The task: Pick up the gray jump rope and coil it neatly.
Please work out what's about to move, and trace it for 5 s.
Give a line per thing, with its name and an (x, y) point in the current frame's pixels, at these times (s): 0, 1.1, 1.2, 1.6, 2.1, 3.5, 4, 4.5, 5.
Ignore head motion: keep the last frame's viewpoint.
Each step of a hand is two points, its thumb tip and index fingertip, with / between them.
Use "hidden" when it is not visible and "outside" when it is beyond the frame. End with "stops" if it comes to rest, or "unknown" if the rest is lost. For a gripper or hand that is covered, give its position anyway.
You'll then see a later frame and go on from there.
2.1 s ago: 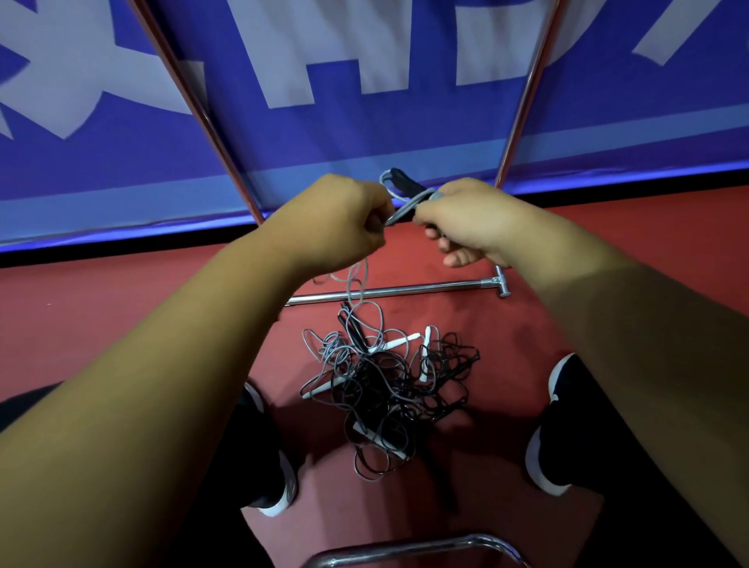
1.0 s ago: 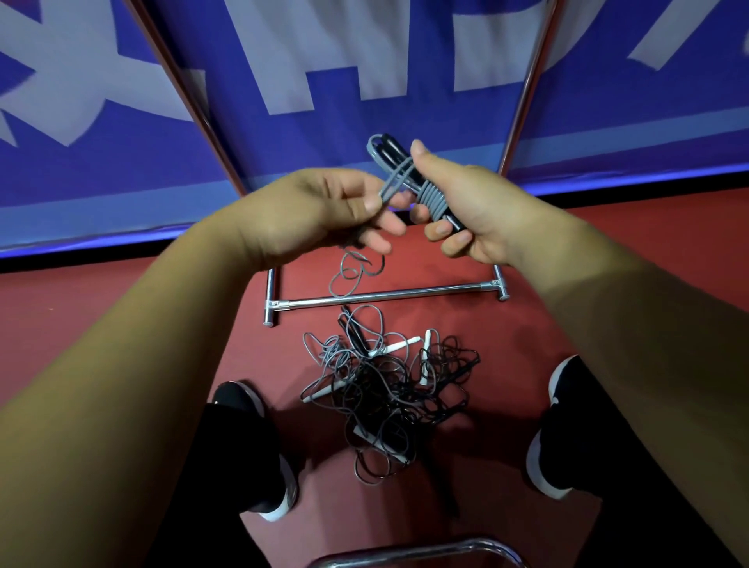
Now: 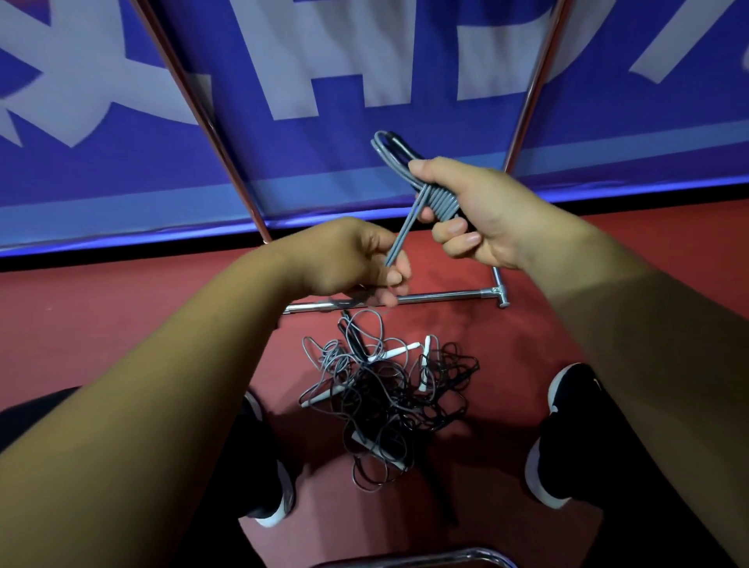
gray jump rope with black handles: (428, 190) (394, 285) (395, 278) (402, 245) (396, 241) (420, 202) (428, 197) (428, 193) (406, 221)
left hand: (391, 278)/(398, 278) (390, 224)/(397, 224) (389, 217)/(394, 218) (386, 235)/(391, 233) (346, 253)/(340, 258) (393, 186)/(383, 205) (383, 262)/(386, 254) (398, 277)/(402, 258) (366, 279)/(372, 268)
right hand: (411, 167)/(424, 192) (395, 299)/(398, 309) (396, 293)/(400, 301) (409, 270)/(411, 271) (407, 262)/(414, 263) (412, 174)/(411, 205) (418, 174)/(422, 199) (410, 164)/(410, 198) (389, 200)/(394, 219)

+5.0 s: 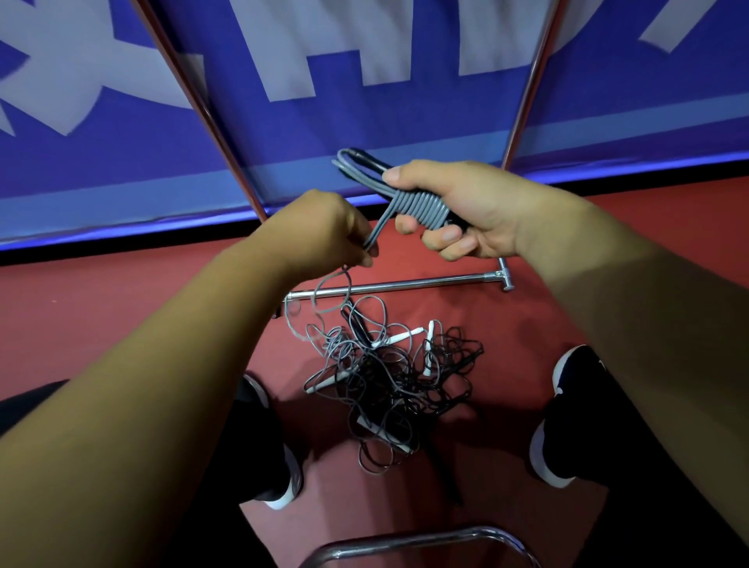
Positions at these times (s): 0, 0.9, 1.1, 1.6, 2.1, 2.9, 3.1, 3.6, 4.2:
gray jump rope with black handles: (407, 200) (416, 283) (401, 249) (403, 236) (398, 224) (407, 207) (408, 206) (427, 191) (400, 204)
left hand: (367, 262)/(374, 250) (369, 228)/(387, 226) (349, 229)/(378, 226) (380, 262)/(380, 267) (365, 219)/(360, 224) (386, 254)/(382, 230) (372, 239)/(366, 241) (366, 203)/(392, 191) (353, 247)/(348, 253)
right hand: (389, 178)/(395, 198) (388, 281)/(396, 297) (393, 249)/(405, 261) (394, 244)/(388, 249) (381, 179)/(379, 224) (388, 176)/(389, 207) (388, 174)/(391, 207) (414, 162)/(406, 187) (380, 176)/(387, 205)

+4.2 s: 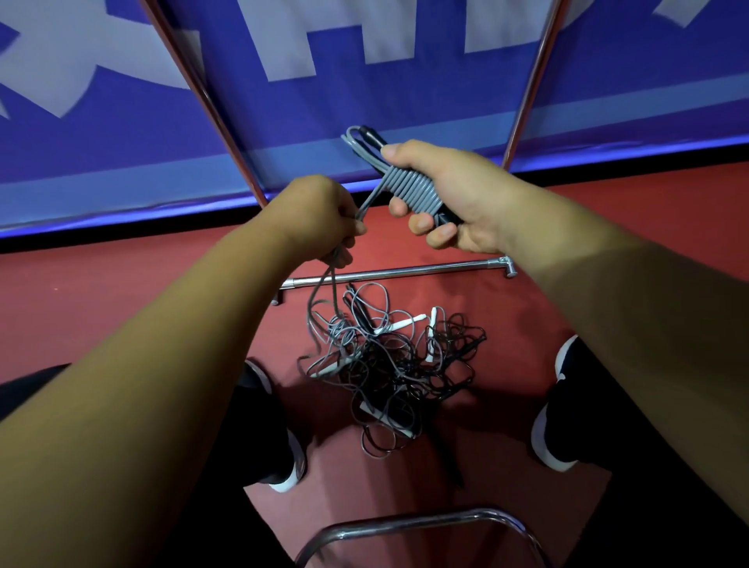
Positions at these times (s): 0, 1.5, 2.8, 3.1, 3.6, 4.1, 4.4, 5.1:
gray jump rope with black handles: (405, 184) (413, 225) (428, 180) (428, 176) (445, 173) (419, 185) (412, 210) (418, 271)
left hand: (356, 230)/(351, 235) (359, 238)/(357, 232) (363, 173)/(363, 177) (370, 136)/(368, 167) (387, 172)/(390, 201) (373, 198)/(373, 217) (364, 207)/(367, 220) (377, 204)/(395, 192)
right hand: (385, 154)/(392, 185) (382, 197)/(391, 224) (398, 134)/(404, 164) (398, 128)/(402, 159) (413, 134)/(427, 155) (393, 141)/(391, 186) (378, 181)/(380, 219) (373, 269)/(374, 280)

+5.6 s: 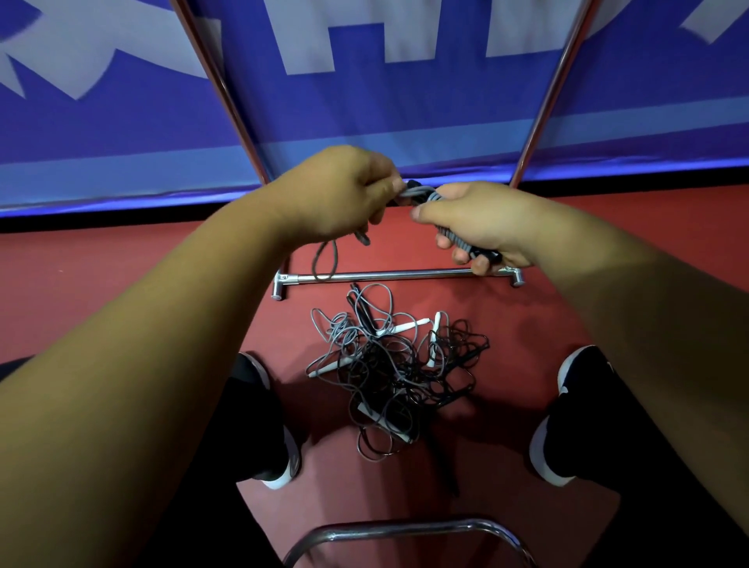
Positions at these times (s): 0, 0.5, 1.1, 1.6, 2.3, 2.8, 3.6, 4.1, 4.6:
gray jump rope with black handles: (445, 228) (438, 212) (451, 194) (468, 176) (487, 173) (436, 205) (430, 270) (432, 239) (438, 226)
left hand: (395, 180)/(382, 209) (385, 210)/(381, 227) (416, 220)/(405, 214) (398, 179)/(389, 221) (382, 211)/(380, 235) (356, 222)/(357, 236) (373, 180)/(387, 186) (366, 227)/(361, 232) (386, 221)/(373, 204)
right hand: (412, 212)/(421, 219) (413, 157)/(412, 199) (430, 144)/(419, 188) (456, 122)/(440, 164) (473, 123)/(464, 169) (406, 155)/(401, 214) (392, 247)/(395, 267) (392, 225)/(400, 224) (417, 166)/(408, 214)

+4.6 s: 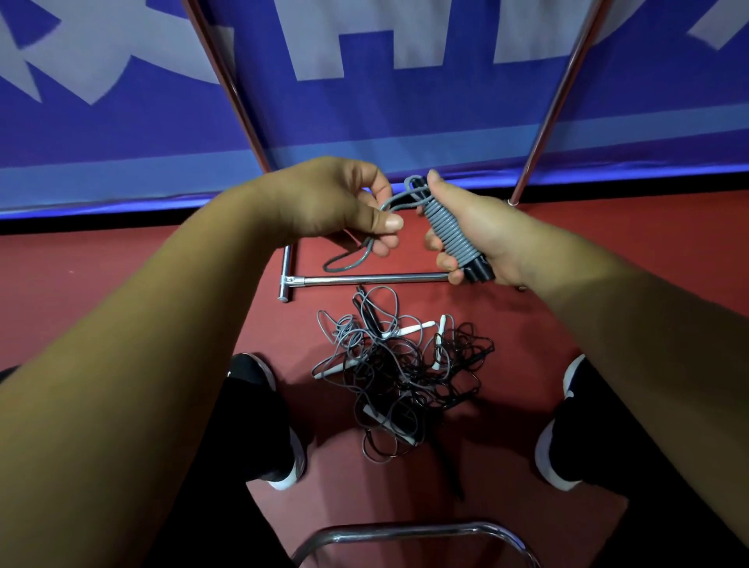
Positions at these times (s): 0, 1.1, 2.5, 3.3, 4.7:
gray jump rope with black handles: (448, 231) (466, 211) (451, 283) (442, 258) (428, 228)
left hand: (397, 226)/(385, 210) (411, 233)/(407, 259) (387, 243)/(395, 248) (393, 226)/(394, 241) (399, 192)/(406, 184)
right hand: (428, 172)/(418, 219) (448, 166)/(440, 206) (405, 258)/(414, 275) (418, 205)/(409, 240) (406, 173)/(400, 218)

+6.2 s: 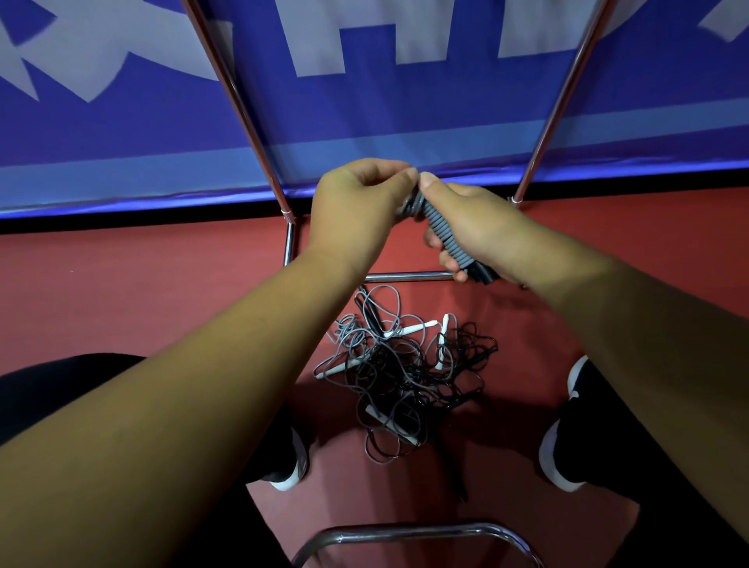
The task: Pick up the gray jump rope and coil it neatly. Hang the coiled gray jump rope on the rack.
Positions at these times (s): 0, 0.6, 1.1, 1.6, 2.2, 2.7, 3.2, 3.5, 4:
gray jump rope with black handles: (447, 237) (444, 236) (444, 230) (420, 245) (393, 199) outside hidden outside outside
left hand: (410, 181)/(410, 181) (403, 179)/(407, 173) (400, 138)/(407, 135) (401, 166)/(394, 174) (358, 67)/(349, 61) unknown
right hand: (420, 173)/(413, 211) (413, 186)/(411, 212) (401, 209)/(418, 227) (409, 233)/(395, 210) (377, 86)/(383, 96) unknown

